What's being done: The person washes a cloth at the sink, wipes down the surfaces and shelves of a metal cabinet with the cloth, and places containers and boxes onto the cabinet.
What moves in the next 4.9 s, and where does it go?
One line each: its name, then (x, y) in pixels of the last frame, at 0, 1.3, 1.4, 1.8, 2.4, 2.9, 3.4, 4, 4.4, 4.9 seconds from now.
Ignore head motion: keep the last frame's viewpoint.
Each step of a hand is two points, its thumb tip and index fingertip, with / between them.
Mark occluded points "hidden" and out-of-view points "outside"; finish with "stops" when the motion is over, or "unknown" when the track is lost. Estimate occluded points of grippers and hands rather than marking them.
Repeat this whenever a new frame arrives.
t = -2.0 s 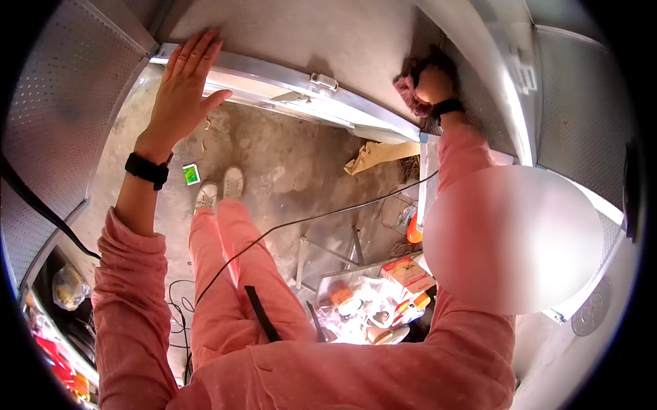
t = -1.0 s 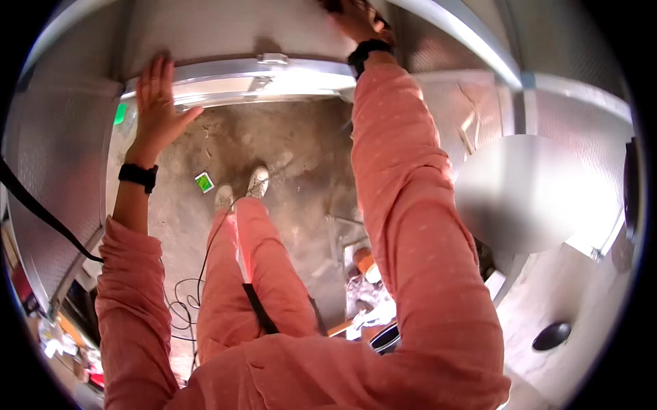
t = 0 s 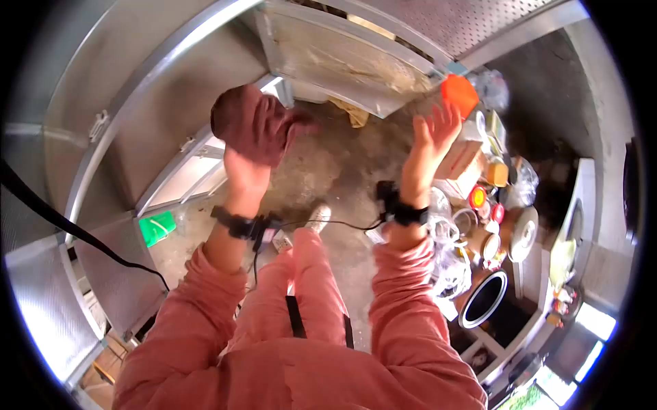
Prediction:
dark maroon cloth: (257, 123) (374, 142) (381, 137) (305, 25) (368, 150) (318, 86) (344, 248) (394, 184) (386, 157) (390, 164)
stained metal cabinet door: (344, 61) (303, 62) (302, 56) (330, 109) (312, 69) (335, 130) (341, 132) (371, 126) (378, 127) (378, 136)
left hand: (238, 116)/(254, 92) (377, 158)/(370, 136) (380, 137)/(362, 123) (306, 7)/(286, 3) (375, 155)/(359, 142) (328, 60)/(303, 46) (297, 273)/(293, 241) (377, 147)/(395, 137) (384, 141)/(395, 131) (382, 146)/(394, 137)
right hand: (423, 115)/(451, 101) (343, 153)/(351, 131) (349, 150)/(355, 136) (342, 162)/(343, 154) (335, 157)/(337, 140) (329, 160)/(334, 151) (351, 257)/(345, 226) (397, 181)/(402, 173) (384, 145)/(377, 149) (384, 147)/(376, 156)

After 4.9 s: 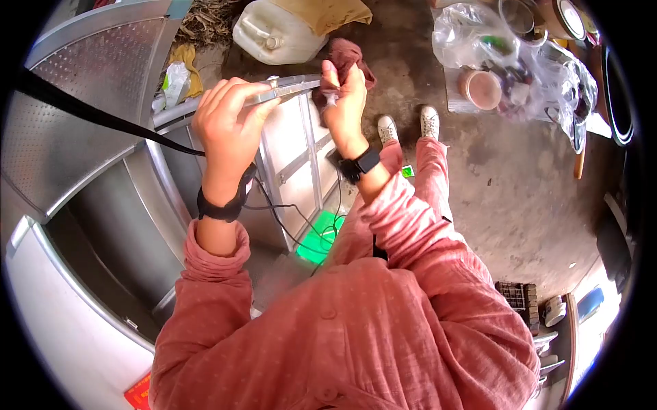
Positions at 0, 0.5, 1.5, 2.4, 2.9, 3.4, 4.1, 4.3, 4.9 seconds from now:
dark maroon cloth: (346, 64) (349, 63) (316, 77) (324, 109) (321, 107) (287, 113) (308, 108) (281, 110) (262, 109)
stained metal cabinet door: (275, 90) (278, 85) (260, 84) (261, 109) (261, 112) (244, 103) (266, 91) (253, 96) (200, 111)
left hand: (275, 100)/(263, 90) (273, 93)/(261, 84) (273, 87)/(260, 80) (276, 111)/(266, 101) (276, 113)/(267, 103) (273, 103)/(262, 91) (273, 100)/(262, 89) (265, 99)/(252, 88) (251, 97)/(235, 96)
right hand: (317, 66)/(328, 75) (326, 63)/(341, 64) (299, 77)/(306, 65) (303, 101)/(297, 88) (299, 99)/(300, 94) (295, 113)/(296, 88) (317, 92)/(313, 78) (279, 102)/(277, 80) (249, 95)/(260, 81)

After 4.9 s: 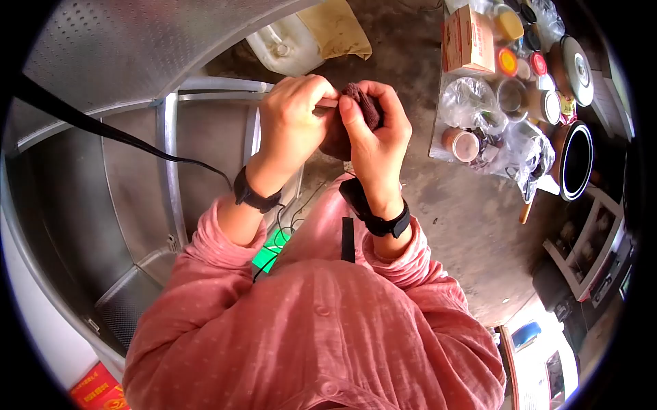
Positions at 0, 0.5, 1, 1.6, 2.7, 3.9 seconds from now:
dark maroon cloth: (349, 118) (359, 135) (347, 111) (359, 108) (325, 97) (241, 121)
stained metal cabinet door: (238, 90) (243, 91) (240, 92) (238, 91) (285, 65) (285, 65)
left hand: (331, 102)/(327, 95) (340, 108)/(330, 98) (332, 101)/(326, 97) (338, 103)/(327, 95) (259, 114)/(241, 94) (219, 115)/(220, 105)
right hand: (344, 101)/(356, 94) (391, 111)/(388, 100) (349, 89)/(355, 81) (353, 98)/(359, 85) (319, 123)/(340, 63) (466, 201)/(477, 178)

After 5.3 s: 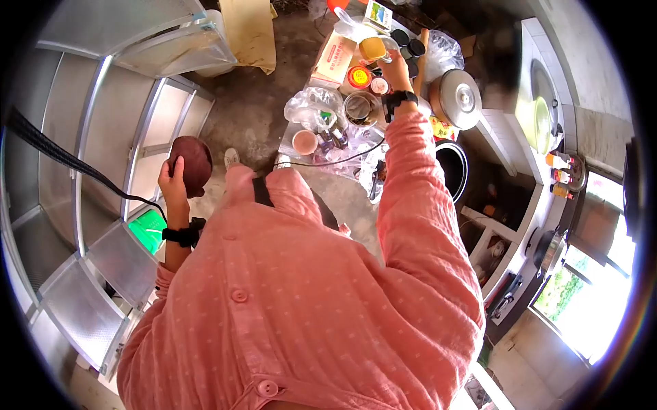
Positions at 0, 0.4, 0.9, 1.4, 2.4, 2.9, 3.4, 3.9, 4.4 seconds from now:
dark maroon cloth: (192, 164) (185, 174) (189, 172) (193, 169) (189, 181) (178, 184) (167, 131) (168, 64) hidden
large tan paper sheet: (249, 33) (249, 33) (249, 33) (249, 33) (249, 33) (249, 33) (249, 33) (249, 33) (249, 19)
left hand: (177, 158)/(181, 159) (173, 169)/(174, 169) (177, 165)/(179, 169) (181, 162)/(184, 165) (173, 180)/(179, 182) (161, 184)/(169, 185) (156, 114)/(157, 112) (153, 54)/(154, 48) (109, 94)/(106, 86)
right hand: (378, 60)/(388, 51) (356, 88)/(361, 61) (350, 87)/(361, 63) (359, 90)/(369, 72) (307, 68)/(350, 64) (311, 72)/(349, 66) (240, 102)/(258, 85) (243, 82)/(252, 75) (233, 65)/(236, 56)

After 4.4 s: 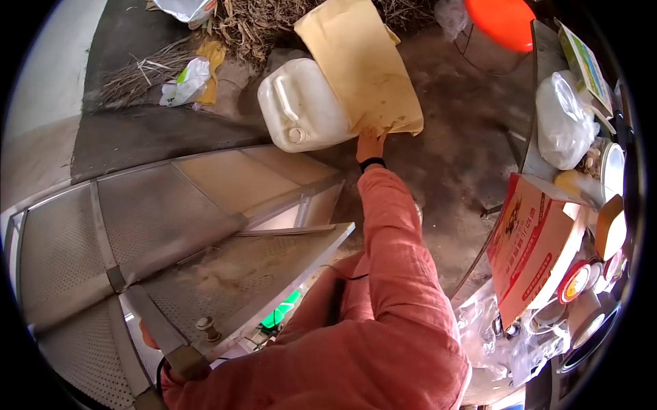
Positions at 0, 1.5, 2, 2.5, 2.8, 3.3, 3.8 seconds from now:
dark maroon cloth: hidden hidden outside outside (144, 408) outside hidden
large tan paper sheet: (361, 67) hidden (53, 312) (92, 396) (80, 382) (84, 378) hidden

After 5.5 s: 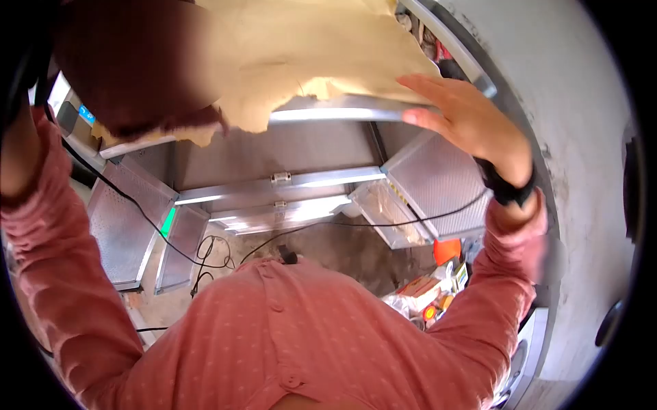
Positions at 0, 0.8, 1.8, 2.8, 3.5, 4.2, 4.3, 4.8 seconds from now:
dark maroon cloth: hidden (310, 259) (382, 284) (325, 265) (320, 275) (318, 247) (307, 240) (301, 254)
cardboard box with red print: (419, 293) (423, 291) (410, 292) (356, 271) (364, 263) (363, 260) (355, 249) (316, 191)
strip of clear plastic tape: hidden hidden hidden hidden (372, 237) (426, 235) (422, 244) (449, 267)

